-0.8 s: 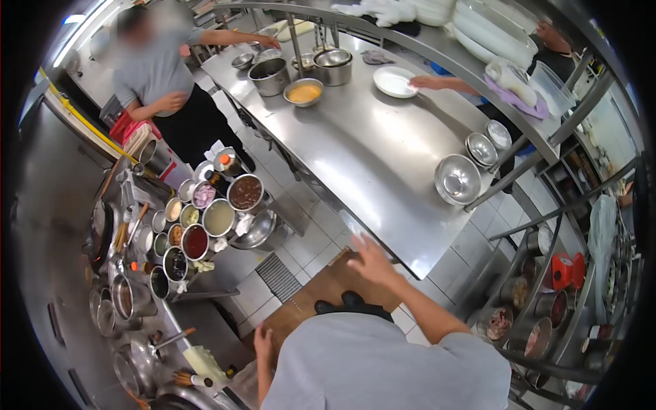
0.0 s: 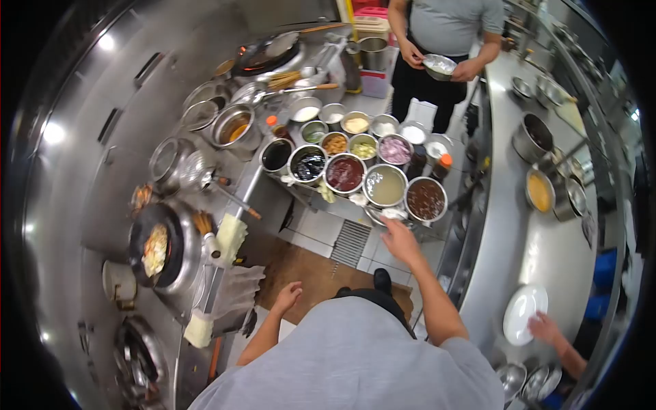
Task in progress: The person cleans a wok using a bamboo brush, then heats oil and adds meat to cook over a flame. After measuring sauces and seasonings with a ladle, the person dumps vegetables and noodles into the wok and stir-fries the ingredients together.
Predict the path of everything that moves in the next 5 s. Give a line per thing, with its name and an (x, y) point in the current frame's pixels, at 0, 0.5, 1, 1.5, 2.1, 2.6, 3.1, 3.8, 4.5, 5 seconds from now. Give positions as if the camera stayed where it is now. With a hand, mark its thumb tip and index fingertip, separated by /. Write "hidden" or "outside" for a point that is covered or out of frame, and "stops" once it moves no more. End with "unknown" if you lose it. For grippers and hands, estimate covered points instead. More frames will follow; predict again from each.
long-handled steel ladle: (223, 191) (223, 191) (223, 191) (223, 191) (223, 191) (223, 191) (223, 191) (223, 191) (143, 227) (144, 260)
handful of chopped green scallions: (315, 134) (315, 134) (316, 136) (316, 138) (319, 139) (310, 110) (132, 188) (149, 254) (149, 254) hidden
left hand: (301, 288)/(301, 281) (301, 331)/(299, 328) (241, 285)/(240, 283) (298, 319)/(296, 314) (291, 316)/(290, 314) (290, 330)/(291, 329) (278, 370)/(277, 368) (296, 377)/(290, 378) (148, 306)/(144, 301) (150, 288)/(147, 284)
right hand: (382, 235)/(382, 216) (332, 150)/(330, 142) (309, 138)/(310, 141) (314, 125)/(313, 125) (312, 132)/(314, 132) (301, 111)/(303, 109) (122, 189)/(125, 188) (185, 205)/(177, 195) (160, 247)/(161, 243) (161, 248)/(148, 250)

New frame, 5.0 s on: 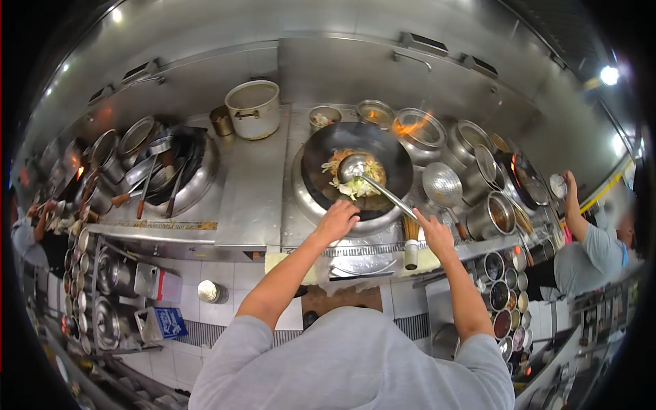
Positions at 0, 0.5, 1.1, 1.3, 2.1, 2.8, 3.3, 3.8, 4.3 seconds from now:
black wok: (357, 170) (357, 171) (355, 187) (356, 174) (356, 172) (358, 171) (357, 188) (359, 171) (360, 172)
long-handled steel ladle: (379, 188) (392, 212) (392, 200) (383, 208) (413, 203) (388, 210) (395, 196) (383, 218) (419, 190)
left hand: (357, 217)/(357, 208) (370, 214)/(360, 216) (357, 246)/(348, 247) (369, 214)/(359, 216) (369, 220)/(361, 215) (368, 222)/(357, 222) (362, 241)/(351, 241) (364, 213)/(359, 211) (358, 213)/(356, 211)
right hand: (428, 225)/(417, 206) (434, 264)/(432, 242) (424, 251)/(424, 227) (420, 253)/(419, 228) (455, 245)/(448, 223) (436, 250)/(431, 232) (425, 242)/(425, 220) (420, 262)/(418, 243) (462, 226)/(457, 205)

